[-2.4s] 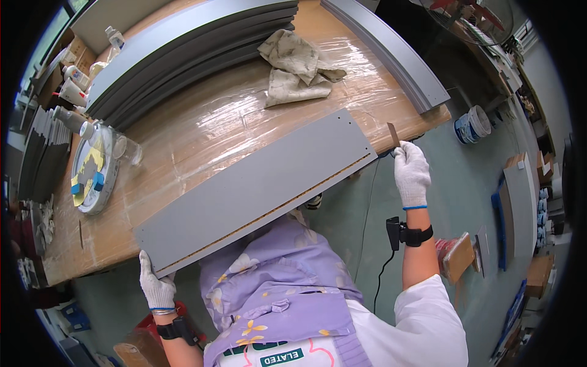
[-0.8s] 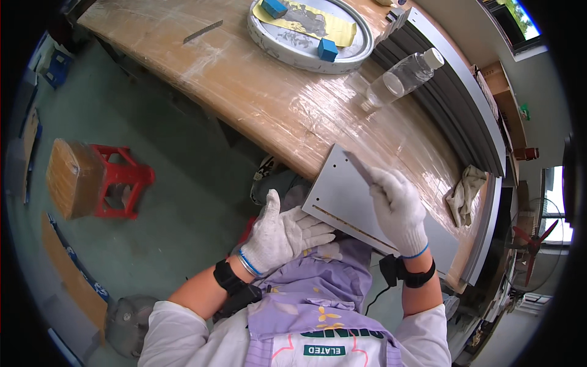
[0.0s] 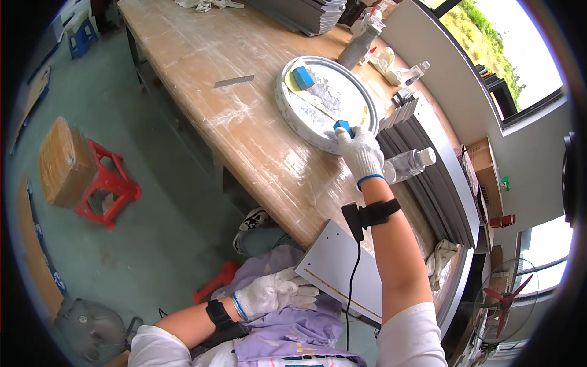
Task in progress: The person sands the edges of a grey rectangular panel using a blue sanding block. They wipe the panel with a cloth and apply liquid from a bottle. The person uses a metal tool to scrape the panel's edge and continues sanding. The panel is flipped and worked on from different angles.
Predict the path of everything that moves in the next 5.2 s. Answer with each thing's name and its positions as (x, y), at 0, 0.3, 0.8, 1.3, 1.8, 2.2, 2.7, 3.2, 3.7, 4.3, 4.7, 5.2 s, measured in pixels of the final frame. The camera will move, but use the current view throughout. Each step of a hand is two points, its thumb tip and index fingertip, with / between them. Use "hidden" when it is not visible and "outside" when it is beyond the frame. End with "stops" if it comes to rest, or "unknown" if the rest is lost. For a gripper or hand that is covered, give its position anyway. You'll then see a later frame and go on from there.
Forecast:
grey grooved panel: (360, 280) (367, 279) (365, 281) (359, 289) (357, 290) (370, 312) (356, 293) (360, 281) (360, 281) (355, 287) (358, 278) (347, 274)
blue sanding block: (342, 128) (359, 176) (339, 215) (309, 241) (311, 241) (292, 270) (304, 248) (337, 208) (328, 217) (315, 238) (342, 215) (355, 233)
left hand: (293, 285)/(311, 273) (307, 282)/(321, 275) (323, 276)/(326, 278) (324, 275)/(327, 282) (324, 274)/(327, 282) (323, 275)/(324, 281) (322, 276)/(324, 283) (322, 276)/(325, 280) (322, 275)/(324, 279) (321, 276)/(323, 279) (320, 280)/(321, 283) (308, 287)/(312, 286)
right hand: (338, 130)/(351, 135) (378, 174)/(358, 162) (346, 218)/(345, 191) (328, 240)/(313, 216) (327, 249)/(308, 224) (312, 269)/(291, 243) (318, 257)/(299, 232) (347, 211)/(334, 187) (343, 218)/(329, 195) (325, 246)/(309, 220) (349, 219)/(341, 195) (352, 239)/(356, 214)

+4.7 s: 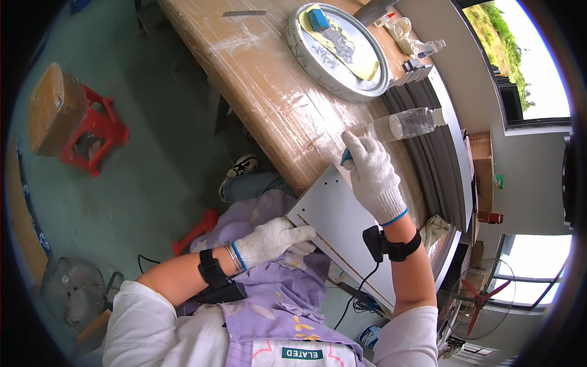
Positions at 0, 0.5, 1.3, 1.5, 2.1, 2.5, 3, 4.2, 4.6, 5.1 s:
grey grooved panel: (353, 235) (341, 230) (316, 233) (364, 247) (328, 238) (331, 247) (342, 247) (336, 248) stops
blue sanding block: (347, 158) (352, 181) (322, 150) (338, 174) (367, 208) (374, 218) (392, 242) (396, 258) (402, 267) (412, 283)
left hand: (313, 231)/(312, 237) (298, 238)/(302, 239) (296, 235)/(303, 234) (291, 232)/(301, 236) (281, 226)/(291, 231) (280, 224)/(288, 231) (281, 220)/(287, 228) (281, 212)/(284, 211) stops
right hand: (351, 166)/(346, 139) (352, 189)/(358, 163) (318, 163)/(329, 144) (334, 184)/(348, 166) (363, 215)/(378, 203) (370, 228)/(386, 216) (388, 247)/(404, 237) (396, 265)/(403, 258) (401, 274)/(410, 266) (414, 287)/(421, 279)

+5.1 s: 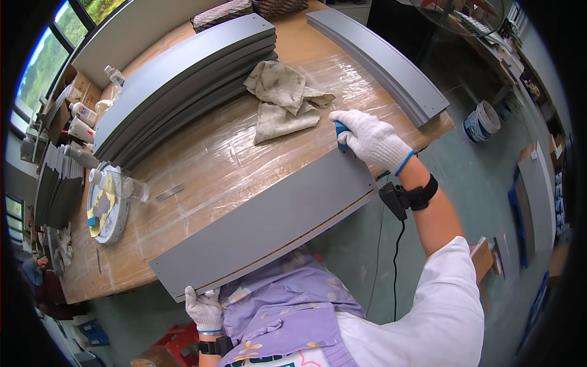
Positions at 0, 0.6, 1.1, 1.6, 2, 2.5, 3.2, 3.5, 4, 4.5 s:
blue sanding block: (341, 131) (355, 122) (349, 120) (381, 154) (367, 150) (382, 179) (397, 202) (371, 221) (394, 199) (322, 240)
left hand: (188, 288)/(191, 282) (188, 287)/(192, 282) (185, 286)/(192, 281) (185, 277)/(201, 268) (184, 278)/(203, 267) (185, 278)/(205, 269) (188, 275)/(206, 270) (185, 274)/(200, 266) (187, 274)/(202, 266) (190, 270)/(204, 262)
right hand: (348, 128)/(342, 110) (357, 122)/(350, 108) (351, 128)/(349, 116) (384, 152)/(385, 138) (367, 148)/(364, 129) (386, 179)/(382, 159) (398, 203)/(398, 182) (368, 225)/(385, 207) (390, 202)/(406, 186) (319, 244)/(328, 223)

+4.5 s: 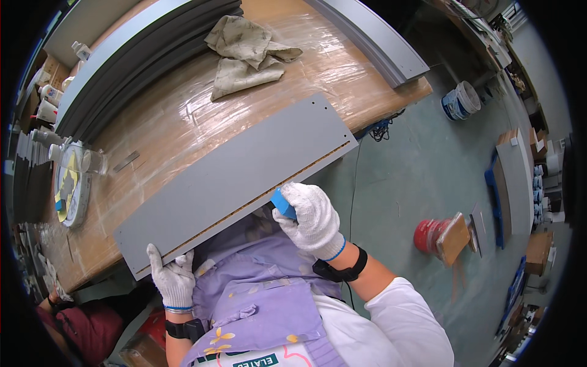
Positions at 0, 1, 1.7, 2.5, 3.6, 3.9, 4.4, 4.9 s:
grey grooved panel: (237, 179) (209, 196) (188, 207) (174, 216) (169, 222) (188, 212) (216, 199) (208, 206)
blue sanding block: (283, 204) (222, 245) (195, 208) (69, 167) (72, 184) (150, 173) (264, 218) (253, 218)
left hand: (148, 245)/(163, 235) (155, 245)/(180, 240) (153, 252)/(171, 242) (176, 262)/(184, 244) (165, 265)/(175, 251) (158, 256)/(169, 242) (158, 256)/(174, 242) (159, 258)/(174, 246)
right hand: (282, 209)/(289, 184) (236, 242)/(214, 233) (192, 197)/(187, 189) (67, 171)/(65, 155) (64, 173)/(68, 176) (141, 165)/(149, 148) (269, 225)/(262, 190) (264, 225)/(241, 192)

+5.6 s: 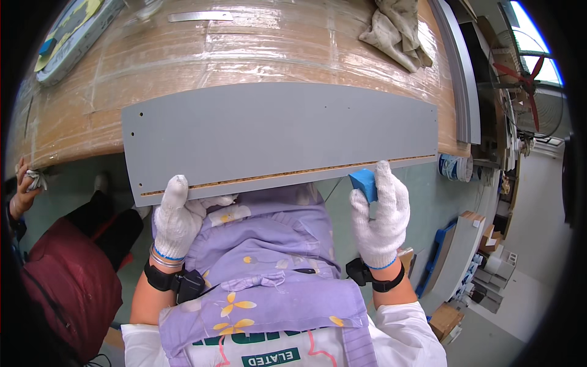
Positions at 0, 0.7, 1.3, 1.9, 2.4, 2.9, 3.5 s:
grey grooved panel: (286, 136) (285, 135) (285, 135) (285, 135) (285, 135) (294, 136) (309, 132)
blue sanding block: (363, 186) (362, 186) (362, 187) (363, 187) (361, 189) (358, 202) (402, 183)
left hand: (173, 175)/(203, 164) (173, 175)/(205, 165) (172, 173)/(206, 166) (173, 173)/(207, 164) (173, 174)/(207, 166) (172, 173)/(201, 164) (162, 172)/(189, 158)

